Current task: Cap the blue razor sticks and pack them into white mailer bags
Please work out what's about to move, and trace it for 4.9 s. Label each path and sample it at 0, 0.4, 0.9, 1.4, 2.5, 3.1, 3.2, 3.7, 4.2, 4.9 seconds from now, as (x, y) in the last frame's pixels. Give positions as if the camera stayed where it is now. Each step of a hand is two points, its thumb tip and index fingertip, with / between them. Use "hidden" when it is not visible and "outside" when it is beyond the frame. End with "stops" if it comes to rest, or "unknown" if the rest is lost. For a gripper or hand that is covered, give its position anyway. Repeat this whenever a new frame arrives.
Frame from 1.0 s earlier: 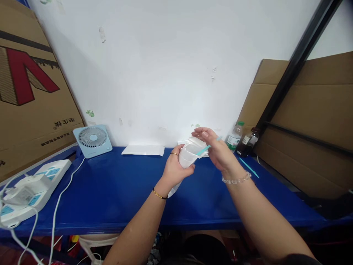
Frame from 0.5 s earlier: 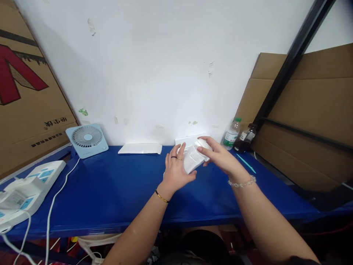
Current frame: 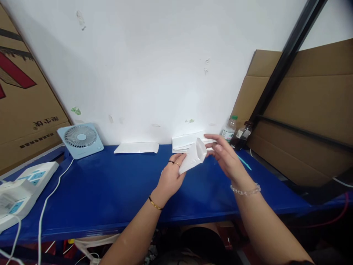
white bubble mailer bag: (192, 157) (187, 168) (145, 149) (142, 147) stops
white bubble mailer bag: (186, 140) (186, 140) (186, 140) (188, 132) (164, 163) (158, 154) (155, 152) (134, 138) (113, 172) (119, 170)
bunch of light blue razor sticks: hidden hidden hidden hidden hidden (183, 168) (182, 167) (173, 170) (176, 166) (176, 166)
left hand: (185, 169)/(187, 154) (184, 180)/(186, 168) (137, 139)/(135, 139) (167, 148)/(165, 148) (143, 148)/(145, 148) (143, 136)/(145, 137) (141, 133)/(143, 133) (128, 117)/(127, 113) (160, 164)/(154, 149) (169, 159)/(169, 160)
right hand: (211, 149)/(206, 140) (200, 164)/(198, 165) (205, 150)/(204, 150) (201, 136)/(204, 136) (190, 162)/(192, 166) (176, 176)/(176, 162) (175, 174)/(175, 164) (177, 173)/(176, 164) (183, 171)/(182, 158) (184, 158)/(184, 160)

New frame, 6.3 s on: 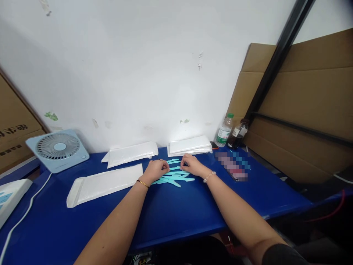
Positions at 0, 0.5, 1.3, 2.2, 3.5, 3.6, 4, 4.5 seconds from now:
left hand: (170, 170)/(168, 171) (169, 166)/(167, 164) (171, 169)/(169, 167) (167, 173)/(165, 173) (173, 180)/(171, 177) (173, 183)/(172, 180) (166, 170)/(165, 170) (172, 183)/(171, 182)
right hand: (181, 169)/(182, 168) (187, 166)/(188, 165) (187, 177)/(188, 173) (177, 180)/(178, 178) (186, 186)/(185, 182) (185, 182)/(185, 181) (188, 167)/(188, 169) (189, 166)/(188, 167)

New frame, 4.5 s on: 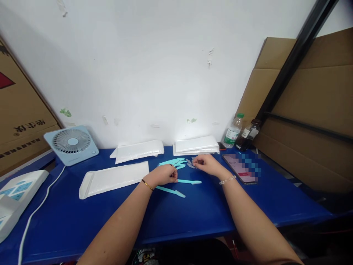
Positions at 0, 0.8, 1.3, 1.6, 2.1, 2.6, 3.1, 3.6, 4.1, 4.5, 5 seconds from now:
left hand: (177, 181)/(176, 181) (166, 194)/(168, 186) (172, 176)/(170, 175) (169, 170)/(167, 171) (171, 172)/(170, 172) (175, 175)/(172, 172) (170, 172)/(169, 174) (176, 173)/(174, 172) (170, 164)/(170, 167) (173, 171)/(172, 174) (176, 171)/(174, 172)
right hand: (195, 165)/(194, 167) (195, 161)/(195, 163) (186, 172)/(188, 175) (192, 160)/(193, 165) (188, 165)/(190, 167) (193, 165)/(193, 167) (191, 171)/(191, 171) (190, 169)/(190, 170) (195, 167)/(195, 167) (195, 168)/(194, 171) (191, 167)/(190, 169)

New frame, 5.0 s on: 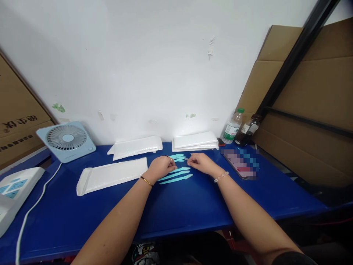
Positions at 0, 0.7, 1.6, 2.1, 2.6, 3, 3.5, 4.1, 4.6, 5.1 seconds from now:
small clear razor caps: (193, 162) (196, 160) (194, 156) stops
left hand: (175, 167)/(173, 169) (169, 164)/(169, 165) (172, 165)/(171, 165) (165, 163)/(166, 163) (171, 165)/(170, 169) (173, 166)/(172, 170) (173, 167)/(173, 170) (168, 163)/(169, 164) (170, 165)/(171, 166) (174, 166)/(175, 167)
right hand: (190, 163)/(188, 165) (193, 156)/(190, 154) (187, 163)/(188, 165) (196, 162)/(198, 163) (192, 165)/(189, 166) (192, 167)/(189, 167) (189, 168)/(187, 169) (196, 158)/(194, 157) (191, 165)/(191, 165) (187, 167)/(186, 166)

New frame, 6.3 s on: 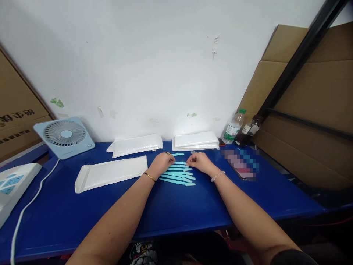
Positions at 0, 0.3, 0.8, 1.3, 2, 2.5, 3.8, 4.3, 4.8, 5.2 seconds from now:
bunch of light blue razor sticks: (178, 174) (178, 174) (178, 174) (178, 174) (178, 174) (178, 174) (178, 174) (180, 174) (182, 173) (189, 167)
small clear razor caps: (194, 152) (194, 153) (189, 159) (190, 157) (192, 153) (188, 159) hidden hidden hidden hidden
left hand: (173, 162)/(174, 163) (170, 158)/(171, 154) (171, 160)/(172, 160) (172, 163)/(174, 165) (168, 158)/(168, 159) (169, 159)/(169, 160) (171, 160)/(170, 161) (177, 177)/(177, 160) (178, 176)/(177, 172) (183, 169)/(182, 166)
right hand: (187, 165)/(187, 165) (198, 154)/(195, 152) (193, 161)/(193, 161) (193, 165)/(194, 165) (194, 154)/(194, 155) (191, 159)/(190, 161) (189, 162)/(189, 163) (183, 183)/(179, 162) (184, 177)/(181, 171) (197, 148)/(188, 144)

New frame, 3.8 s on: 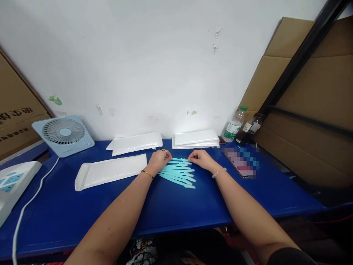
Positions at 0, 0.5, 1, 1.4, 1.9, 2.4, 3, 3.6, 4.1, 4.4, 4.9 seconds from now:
white bubble mailer bag: (112, 172) (112, 172) (112, 172) (112, 172) (112, 172) (124, 169) (161, 168) (170, 165) (175, 159) (179, 162) (175, 152)
bunch of light blue razor sticks: (178, 173) (179, 173) (181, 171) (187, 164) (200, 158) (201, 155) (206, 154) (201, 154) (202, 150) (203, 146) (193, 139)
left hand: (171, 158)/(170, 159) (176, 175)/(177, 158) (177, 174)/(176, 170) (182, 167)/(181, 164) unknown
right hand: (189, 160)/(189, 161) (182, 182)/(178, 160) (183, 175)/(180, 169) (196, 146)/(188, 142) (196, 148)/(194, 152) (190, 151)/(190, 151) (193, 150)/(197, 152) (202, 143)/(199, 148) (202, 143)/(200, 147) (194, 143)/(188, 141) (187, 131)/(183, 122)

